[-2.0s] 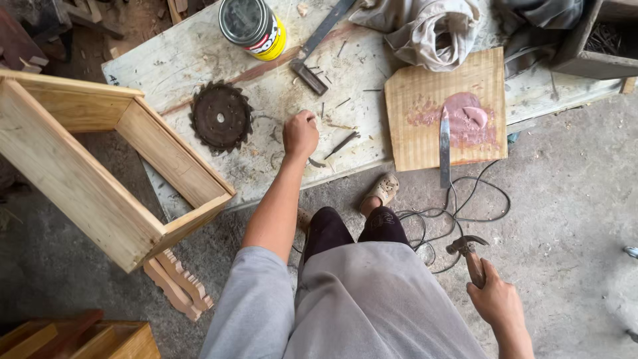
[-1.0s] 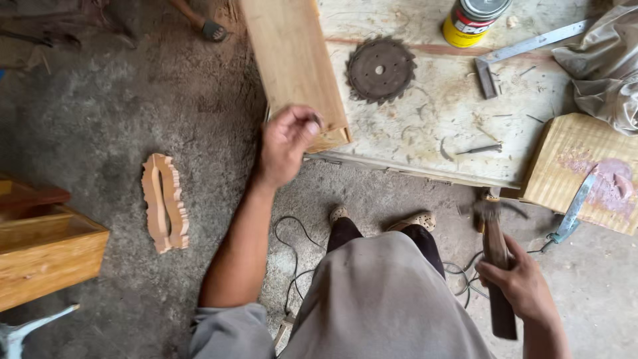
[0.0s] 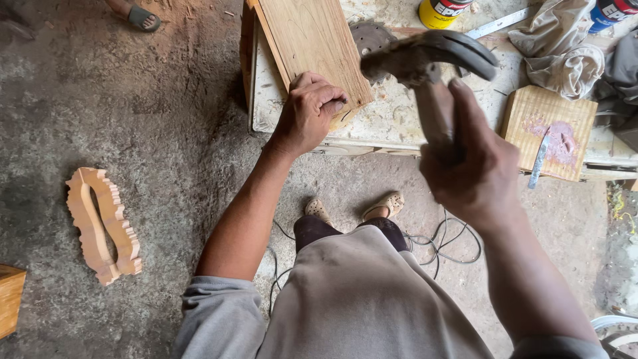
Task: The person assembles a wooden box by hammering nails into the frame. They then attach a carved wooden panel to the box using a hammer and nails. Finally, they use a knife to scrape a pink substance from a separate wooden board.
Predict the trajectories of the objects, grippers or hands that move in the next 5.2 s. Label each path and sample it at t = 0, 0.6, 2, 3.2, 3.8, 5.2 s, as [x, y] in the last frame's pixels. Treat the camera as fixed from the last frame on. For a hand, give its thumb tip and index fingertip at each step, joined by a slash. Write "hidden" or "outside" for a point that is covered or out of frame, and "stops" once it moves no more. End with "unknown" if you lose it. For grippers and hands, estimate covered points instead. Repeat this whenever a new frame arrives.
claw hammer: [435, 105] [400, 109] [518, 79] [379, 124] [520, 209] [361, 109]
metal nail punch: [457, 127] [457, 127] [457, 127] [457, 127] [443, 121] [305, 50]
small nail: [342, 104] hidden [327, 115] hidden hidden hidden
left hand: [344, 103]/[344, 101] [343, 103]/[341, 98] [310, 69]/[318, 54] [306, 73]/[315, 62] [437, 127]/[433, 125] [308, 66]/[311, 63]
right hand: [430, 132]/[452, 86] [417, 150]/[424, 80] [413, 141]/[414, 109] [388, 152]/[393, 106] [511, 225]/[525, 200] [375, 140]/[371, 88]

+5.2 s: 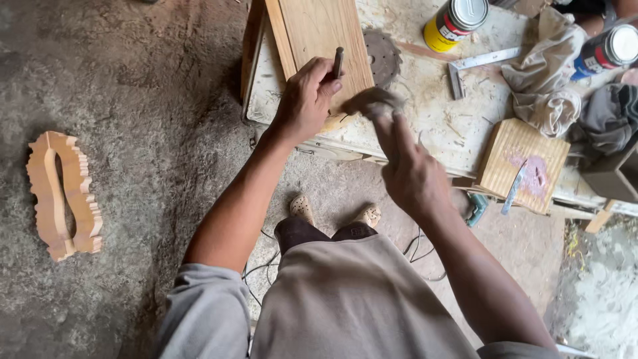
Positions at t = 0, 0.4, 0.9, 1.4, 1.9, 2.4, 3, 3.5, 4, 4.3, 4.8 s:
claw hammer: [385, 128] [455, 140] [428, 102] [452, 104] [546, 82] [539, 113] [559, 110] [443, 117] [477, 202] [480, 197] [470, 141]
metal nail punch: [337, 64] [352, 85] [357, 90] [357, 88] [358, 92] [371, 73] [378, 91] [368, 97] [426, 124] [405, 129] [415, 136]
left hand: [336, 79]/[339, 77] [352, 97]/[349, 96] [354, 98]/[353, 96] [356, 96]/[358, 93] [359, 95]/[361, 91] [370, 94]/[368, 92] [373, 100]/[377, 90] [367, 104]/[369, 95] [412, 138]/[410, 137] [399, 145]/[393, 145] [394, 155]/[393, 138]
right hand: [394, 160]/[398, 109] [443, 177]/[479, 115] [446, 143]/[447, 84] [463, 150]/[485, 74] [494, 141]/[567, 64] [494, 162]/[583, 85] [489, 156]/[595, 91] [445, 163]/[459, 119] [457, 218]/[476, 187] [468, 211]/[473, 187] [462, 166]/[455, 133]

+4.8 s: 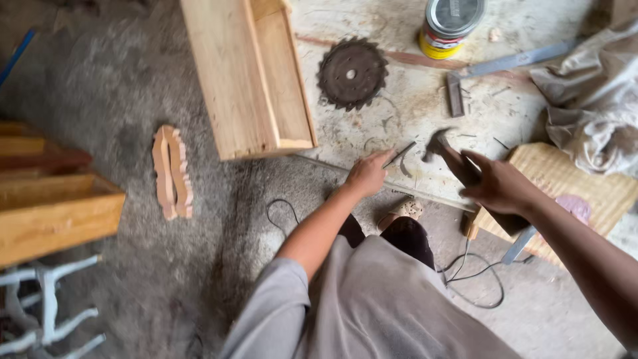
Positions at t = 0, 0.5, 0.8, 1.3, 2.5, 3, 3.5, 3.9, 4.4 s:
claw hammer: [463, 170] [476, 164] [473, 171] [430, 176] [430, 176] [430, 176] [430, 176] [430, 176] [453, 166]
wooden box with carved panel: [247, 75] [247, 75] [247, 75] [247, 75] [246, 59] [193, 66] [241, 84] [244, 90] [244, 90]
metal nail punch: [400, 155] [423, 164] [418, 161] [408, 179] [392, 225] [395, 225] [405, 203] [375, 199] [236, 170]
left hand: [387, 171]/[391, 149] [409, 182]/[408, 171] [411, 179]/[404, 172] [403, 191]/[402, 189] [281, 168]/[283, 156] [246, 145]/[243, 136] [327, 169]/[302, 151] [365, 216]/[361, 192] [258, 174]/[255, 152]
right hand: [459, 196]/[465, 150] [456, 177]/[484, 159] [453, 198]/[481, 182] [427, 165]/[426, 151] [393, 227]/[398, 220] [389, 232]/[398, 220] [399, 201]/[403, 190] [376, 201]/[376, 192] [435, 179]/[469, 155]

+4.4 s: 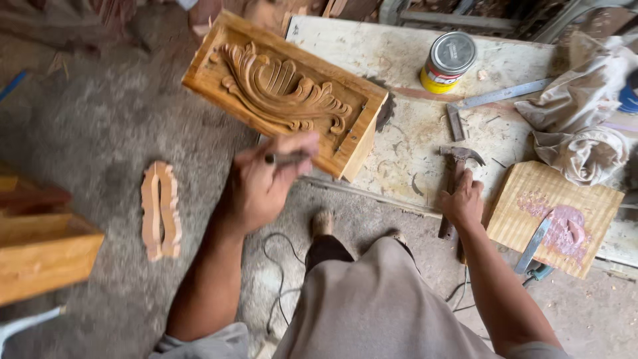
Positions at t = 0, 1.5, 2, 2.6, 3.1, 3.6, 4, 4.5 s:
claw hammer: [457, 182] [404, 175] [401, 197] [387, 209] [432, 216] [401, 166] [371, 173] [530, 70]
metal nail punch: [287, 158] [325, 80] [323, 86] [338, 83] [340, 145] [341, 146] [336, 149] [349, 150]
left hand: [305, 163]/[308, 140] [337, 112]/[338, 105] [337, 113]/[331, 105] [346, 116]/[346, 114] [337, 166]/[340, 155] [337, 169]/[335, 159] [338, 169]/[335, 160] [346, 176]/[340, 167]
right hand: [440, 195]/[469, 172] [390, 223]/[382, 177] [411, 244]/[419, 181] [389, 254]/[402, 189] [408, 268]/[434, 202] [403, 247]/[401, 161] [380, 251]/[361, 163] [423, 261]/[472, 167]

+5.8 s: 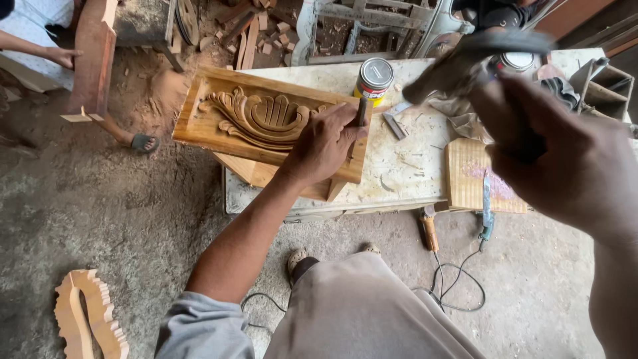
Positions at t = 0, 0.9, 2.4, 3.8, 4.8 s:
claw hammer: [493, 100] [481, 22] [585, 48] [488, 173] [487, 132]
metal nail punch: [361, 113] [362, 113] [366, 111] [377, 156] [361, 86]
left hand: [367, 129]/[360, 126] [366, 127]/[360, 125] [372, 127]/[367, 118] [372, 161]/[361, 164] [374, 103]/[368, 99]
right hand: [498, 137]/[505, 84] [489, 103]/[480, 41] [518, 95]/[516, 88] [486, 201]/[488, 153] [479, 164]/[491, 109]

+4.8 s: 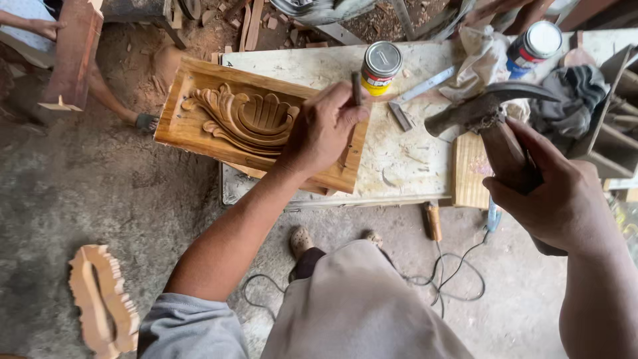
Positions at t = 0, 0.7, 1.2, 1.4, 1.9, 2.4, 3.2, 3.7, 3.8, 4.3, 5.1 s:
claw hammer: [504, 150] [444, 76] [452, 85] [590, 40] [448, 87] [460, 100] [519, 65] [479, 76] outside [490, 107] [457, 130]
metal nail punch: [357, 90] [363, 105] [365, 107] [363, 104] [367, 110] [367, 115] [376, 109] [367, 113] [366, 115] [316, 70] [177, 75]
left hand: [371, 110]/[366, 105] [370, 116]/[364, 108] [370, 119]/[365, 108] [371, 119]/[364, 108] [373, 122]/[369, 114] [374, 122]/[371, 106] [375, 120]/[374, 112] [374, 121]/[372, 109] [369, 119]/[366, 110] [334, 80]/[335, 79] [193, 81]/[192, 82]
right hand: [492, 186]/[512, 123] [467, 122]/[461, 64] [471, 132]/[467, 70] [492, 114]/[506, 34] [469, 128]/[466, 61] [473, 143]/[471, 79] [486, 140]/[493, 68] [480, 125]/[485, 53] [496, 121]/[509, 39] [485, 145]/[491, 80] [446, 161]/[444, 107]

